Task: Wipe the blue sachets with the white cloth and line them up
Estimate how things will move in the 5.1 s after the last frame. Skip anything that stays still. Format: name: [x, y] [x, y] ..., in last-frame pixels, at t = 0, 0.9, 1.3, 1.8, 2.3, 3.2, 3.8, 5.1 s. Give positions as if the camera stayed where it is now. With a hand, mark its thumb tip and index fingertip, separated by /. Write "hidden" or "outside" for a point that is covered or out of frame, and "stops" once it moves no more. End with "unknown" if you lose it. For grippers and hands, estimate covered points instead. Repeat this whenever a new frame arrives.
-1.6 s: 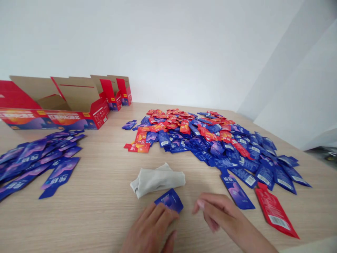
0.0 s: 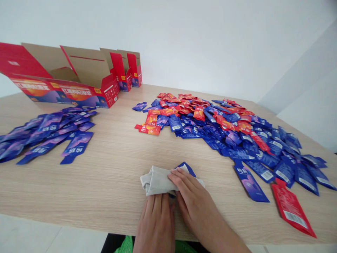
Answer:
white cloth: [164, 181] [190, 168] [174, 172] [179, 175] [174, 173] [175, 169] [180, 169] [178, 171]
blue sachet: [180, 177] [177, 183] [178, 188] [177, 183] [177, 177] [177, 175] [176, 180] [183, 176]
left hand: [164, 211]/[169, 189] [176, 213]/[177, 189] [179, 213]/[176, 191] [159, 207]/[168, 186] [170, 205]/[182, 188] [165, 202]/[180, 189] [167, 201]/[176, 184] [172, 204]/[176, 185]
right hand: [184, 193]/[167, 179] [207, 180]/[195, 167] [192, 187]/[176, 172] [197, 191]/[182, 177] [185, 185]/[176, 176] [187, 180]/[180, 169] [192, 178]/[184, 170] [189, 180]/[182, 172]

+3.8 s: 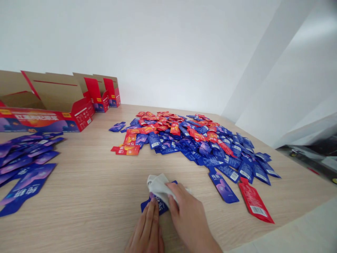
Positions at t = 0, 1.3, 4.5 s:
blue sachet: [159, 202] [165, 196] [165, 194]

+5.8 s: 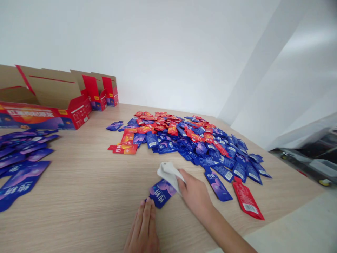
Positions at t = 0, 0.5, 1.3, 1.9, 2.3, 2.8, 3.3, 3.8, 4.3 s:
white cloth: [172, 175] [176, 170] [177, 168] [156, 188] [158, 184] [178, 168] [165, 178] [152, 190] [166, 178]
right hand: [177, 181]/[172, 177] [179, 177]/[175, 173] [180, 176]/[176, 172] [173, 186]/[166, 179] [173, 185]/[167, 178] [181, 177]/[177, 174] [172, 186]/[167, 181] [170, 188]/[162, 180] [175, 183]/[170, 178]

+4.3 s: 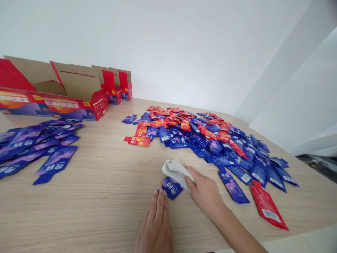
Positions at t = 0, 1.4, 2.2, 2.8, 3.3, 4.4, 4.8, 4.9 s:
white cloth: [177, 172] [159, 190] [179, 170] [179, 168] [192, 163] [192, 169] [156, 185] [156, 185]
blue sachet: [172, 187] [175, 180] [174, 186] [173, 186] [176, 183] [172, 192] [175, 188] [175, 187]
left hand: [165, 222]/[166, 197] [164, 222]/[166, 198] [163, 225]/[166, 197] [163, 225]/[166, 198] [171, 199]/[168, 181] [158, 215]/[170, 190] [159, 223]/[164, 198] [160, 226]/[165, 198]
right hand: [187, 178]/[182, 173] [179, 185]/[172, 179] [190, 177]/[185, 170] [186, 177]/[181, 172] [196, 167]/[194, 168] [195, 167]/[192, 168] [165, 192]/[160, 188] [166, 194]/[160, 190]

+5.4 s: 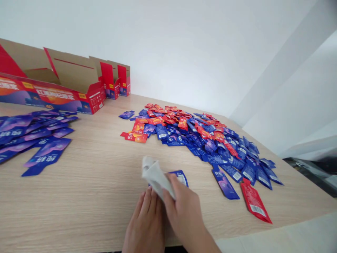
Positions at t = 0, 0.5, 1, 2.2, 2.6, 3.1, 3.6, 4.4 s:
white cloth: [157, 178] [169, 170] [174, 170] [176, 167] [166, 173] [150, 183] [156, 176] [179, 159]
blue sachet: [172, 181] [165, 184] [166, 184] [168, 182] [165, 185] [167, 178] stops
right hand: [169, 184]/[164, 178] [176, 179]/[173, 176] [178, 178]/[175, 175] [183, 174]/[181, 169] [172, 181]/[170, 178] [166, 185]/[162, 181] [170, 177]/[168, 174] [179, 169]/[180, 165]

